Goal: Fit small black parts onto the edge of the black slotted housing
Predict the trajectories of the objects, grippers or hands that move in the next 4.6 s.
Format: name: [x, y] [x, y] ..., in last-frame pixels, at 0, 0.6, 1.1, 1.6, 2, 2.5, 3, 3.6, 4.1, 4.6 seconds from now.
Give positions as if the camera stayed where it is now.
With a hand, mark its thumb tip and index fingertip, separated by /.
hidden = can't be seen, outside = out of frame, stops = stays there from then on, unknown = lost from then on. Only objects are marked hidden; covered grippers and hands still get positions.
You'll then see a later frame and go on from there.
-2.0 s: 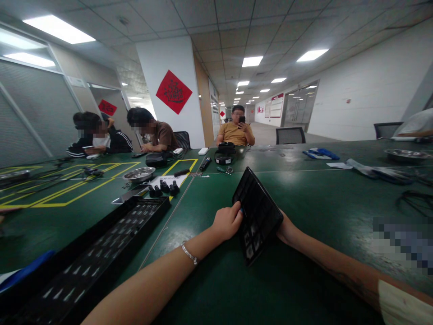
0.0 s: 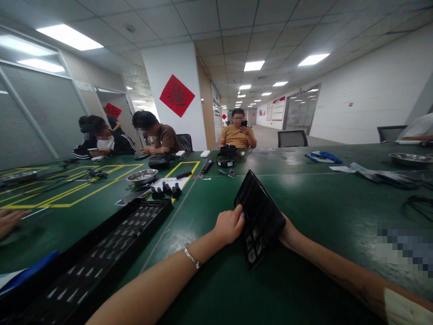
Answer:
left hand: [244, 215]/[241, 215] [244, 213]/[241, 222] [244, 213]/[241, 220] [245, 213]/[241, 218] [244, 212]/[241, 219] [245, 213]/[241, 219] [244, 211]/[240, 224] stops

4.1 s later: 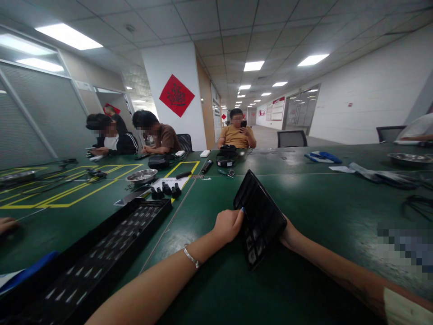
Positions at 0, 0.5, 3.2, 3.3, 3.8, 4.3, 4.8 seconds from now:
glossy black slotted housing: [260, 218] [260, 219] [244, 230] [243, 229] [236, 237] [243, 233] [246, 231]
small black bracket: hidden hidden [262, 202] [260, 202] [244, 211] [248, 211] [246, 205]
right hand: [267, 211]/[261, 208] [267, 210]/[261, 209] [256, 210]/[259, 190] [254, 209]/[258, 190] [243, 223]/[246, 195] [221, 274]/[219, 237] [217, 267]/[215, 242]

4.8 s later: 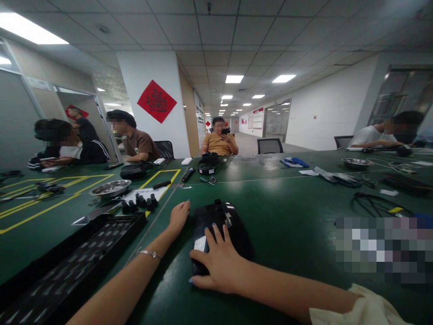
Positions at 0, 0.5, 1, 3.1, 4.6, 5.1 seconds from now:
glossy black slotted housing: [221, 240] [247, 215] [284, 203] [319, 200] hidden hidden
small black bracket: [223, 214] [248, 198] [286, 189] [320, 172] [192, 249] [192, 249]
left hand: [189, 202]/[188, 211] [190, 203]/[189, 212] [191, 204]/[190, 214] [192, 205]/[191, 215] [182, 206]/[183, 204] [183, 207]/[182, 204]
right hand: [191, 283]/[191, 256] [227, 240]/[224, 224] [267, 209]/[262, 202] [313, 177]/[311, 174] unknown

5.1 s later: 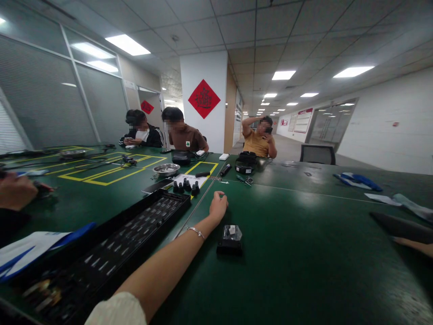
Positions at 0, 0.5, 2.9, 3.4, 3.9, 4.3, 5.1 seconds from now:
glossy black slotted housing: hidden [338, 205] [278, 230] stops
small black bracket: [230, 240] [230, 240] [230, 240] [230, 240] [230, 240] [229, 239] [280, 201]
left hand: [224, 198]/[224, 195] [224, 197]/[222, 193] [231, 199]/[232, 202] [231, 199]/[232, 203] [232, 198]/[232, 202] [233, 198]/[234, 201] [263, 306]/[246, 287]

